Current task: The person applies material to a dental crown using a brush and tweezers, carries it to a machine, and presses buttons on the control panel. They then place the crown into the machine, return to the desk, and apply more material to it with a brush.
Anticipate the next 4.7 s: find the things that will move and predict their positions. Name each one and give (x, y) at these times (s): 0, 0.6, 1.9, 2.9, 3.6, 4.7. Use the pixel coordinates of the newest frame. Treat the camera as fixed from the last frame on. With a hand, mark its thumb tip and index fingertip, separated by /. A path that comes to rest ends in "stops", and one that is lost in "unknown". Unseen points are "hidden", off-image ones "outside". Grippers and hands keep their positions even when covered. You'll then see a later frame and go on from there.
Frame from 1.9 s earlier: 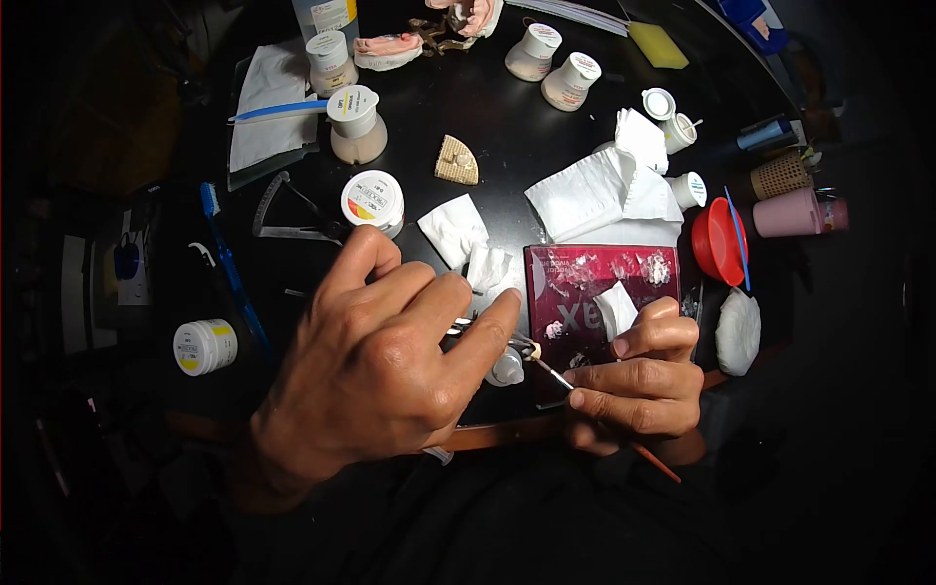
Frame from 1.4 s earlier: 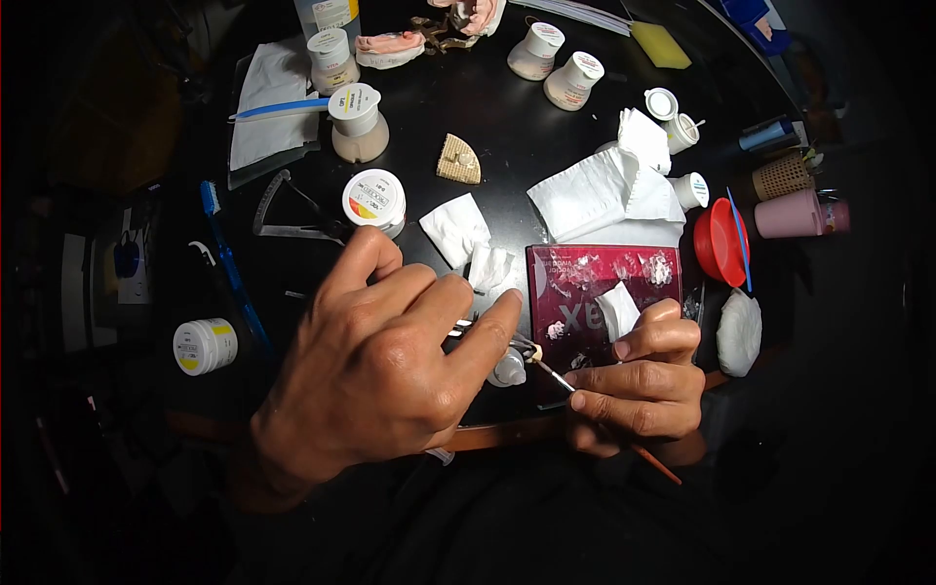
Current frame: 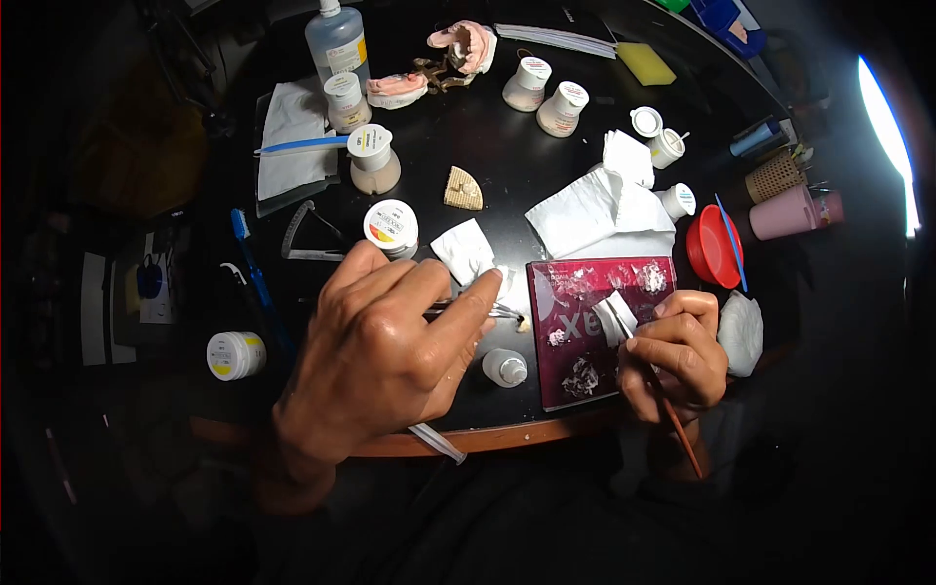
thin red-handled brush: (657, 390) (704, 369) (670, 347) (663, 306) stops
metal tweezers: (456, 307) (409, 252) (394, 231) (498, 320) (504, 330) (501, 335)
small dental crown: (524, 325) (468, 234) (453, 200) (545, 358) (564, 379) (572, 352)
left hand: (472, 322)/(493, 278) (441, 258)/(440, 252) (420, 226)/(413, 225) (522, 337)/(544, 322) (516, 347)/(541, 331) (508, 352)/(514, 332)
right hand: (626, 354)/(633, 343) (706, 348)/(708, 337) (694, 318)/(690, 304) (605, 385)/(633, 359) (590, 382)/(609, 384) (589, 370)/(600, 342)

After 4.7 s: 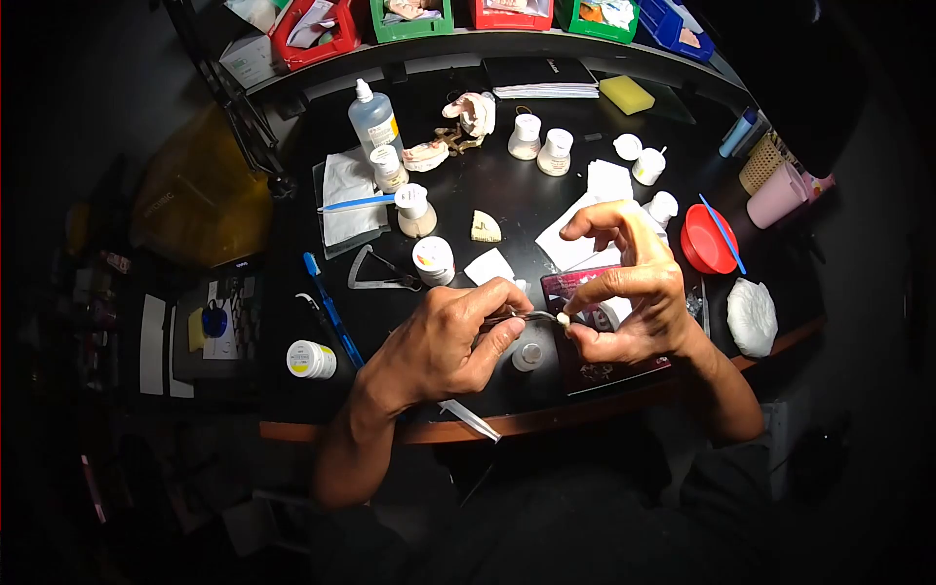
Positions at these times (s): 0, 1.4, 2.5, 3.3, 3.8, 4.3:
metal tweezers: (512, 314) (426, 256) (392, 238) stops
small dental crown: (563, 319) (524, 256) hidden hidden hidden (453, 233)
left hand: (518, 326)/(521, 312) (435, 260)/(426, 256) (397, 254)/(379, 245) stops
right hand: (578, 331)/(579, 304) (551, 261)/(555, 245) (486, 219)/(482, 213) (486, 226)/(479, 210) (486, 225)/(477, 208) (495, 233)/(489, 213)

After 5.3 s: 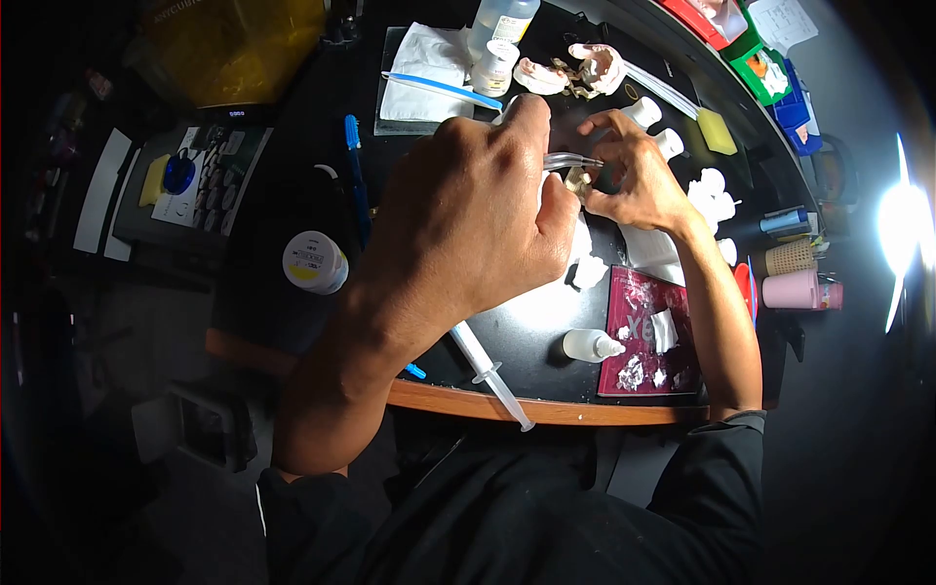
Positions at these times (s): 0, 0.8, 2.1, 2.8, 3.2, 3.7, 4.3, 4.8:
metal tweezers: (551, 161) (538, 161) (521, 178) (518, 259) (505, 258) (493, 279) (493, 279) hidden
small dental crown: (584, 178) (584, 178) (670, 238) (745, 412) (742, 425) hidden hidden hidden
beige wedge-shaped honeycomb firing tray: (578, 181) (578, 181) (639, 232) (715, 388) (717, 399) (703, 386) (661, 414) hidden
left hand: (542, 179)/(525, 161) (546, 174)/(532, 155) (540, 196)/(545, 179) (539, 288)/(543, 275) (532, 289)/(542, 265) (643, 311)/(658, 278) (124, 441)/(166, 384) unknown
right hand: (590, 196)/(595, 179) (639, 299)/(645, 288) (648, 251)/(665, 181) (717, 409)/(748, 353) (721, 416)/(748, 363) (703, 403)/(735, 336) (678, 482)/(765, 233) unknown

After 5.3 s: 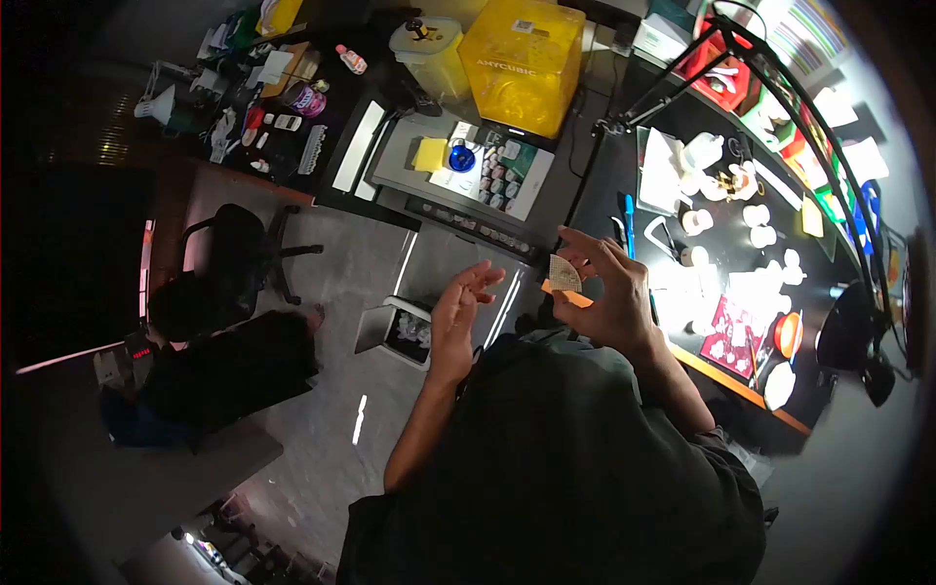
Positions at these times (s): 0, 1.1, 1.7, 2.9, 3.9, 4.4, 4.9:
small dental crown: hidden hidden hidden hidden hidden (223, 550) (204, 528)
beige wedge-shaped honeycomb firing tray: (565, 275) (510, 277) outside outside (252, 572) (222, 550) (203, 527)
left hand: (473, 295)/(485, 263) (460, 193)/(500, 217) (565, 531)/(557, 532) outside (273, 575)/(272, 570) (232, 559)/(231, 551) (215, 541)/(215, 533)
right hand: (564, 290)/(564, 231) (501, 294)/(543, 229) (500, 583)/outside outside (256, 571)/(248, 574) (226, 550)/(218, 549) (206, 528)/(201, 530)

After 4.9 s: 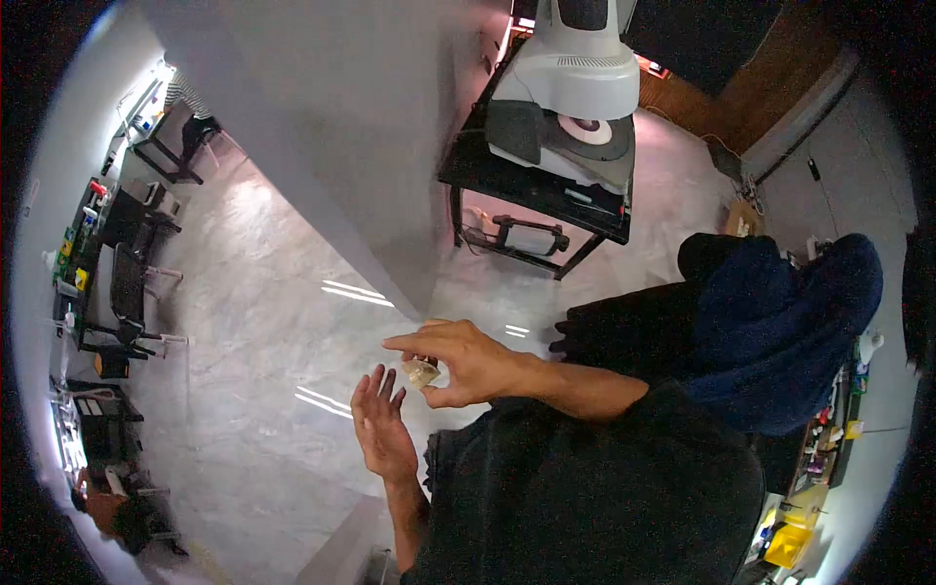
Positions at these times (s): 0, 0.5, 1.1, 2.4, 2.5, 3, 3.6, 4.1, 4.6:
small dental crown: (418, 376) (439, 298) (527, 186) hidden hidden hidden (680, 89) (664, 91) (657, 93)
beige wedge-shaped honeycomb firing tray: (421, 371) (442, 294) (528, 183) (705, 109) (708, 111) (705, 107) (682, 98) (665, 92) (656, 94)
left hand: (363, 420)/(364, 374) (366, 339)/(379, 311) (449, 230)/(455, 213) (691, 131)/(686, 132) (697, 127)/(685, 124) (700, 113)/(685, 110) (678, 92)/(671, 92) (664, 89)/(656, 90) (659, 92)/(646, 91)
right hand: (427, 387)/(385, 342) (450, 314)/(411, 261) (535, 201)/(505, 157) (705, 117)/(698, 96) (711, 118)/(701, 100) (705, 114)/(696, 94) (684, 91)/(675, 73) (673, 90)/(663, 72) (634, 91)/(629, 71)

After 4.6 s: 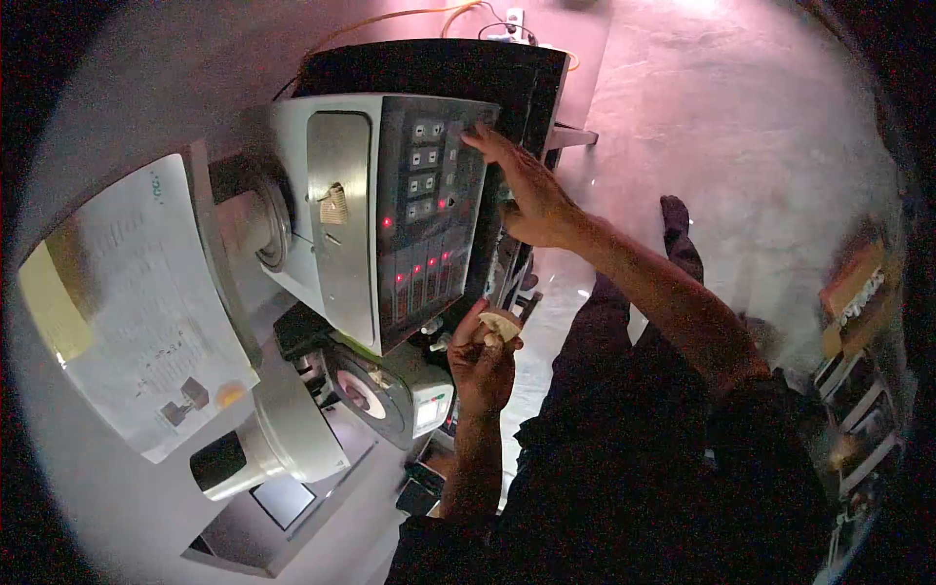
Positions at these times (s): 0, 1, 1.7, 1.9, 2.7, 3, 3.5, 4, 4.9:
small dental crown: (491, 339) (481, 342) (491, 344) (488, 343) (465, 363) (459, 373) hidden hidden (396, 448)
beige wedge-shaped honeycomb firing tray: (499, 326) (489, 331) (499, 333) (494, 331) (467, 352) (459, 358) (441, 371) (415, 394) (394, 441)
left hand: (492, 343)/(479, 300) (481, 346)/(469, 303) (491, 346)/(476, 307) (486, 349)/(471, 308) (469, 360)/(450, 316) (462, 374)/(441, 328) (456, 390)/(422, 346) (434, 408)/(404, 374) (401, 450)/(383, 435)
right hand: (513, 198)/(477, 124) (486, 195)/(449, 113) (508, 183)/(473, 129) (526, 208)/(507, 192) (489, 371)/(470, 352) (486, 368)/(462, 360) (464, 379)/(439, 374) (433, 397)/(405, 395) (383, 381)/(374, 381)

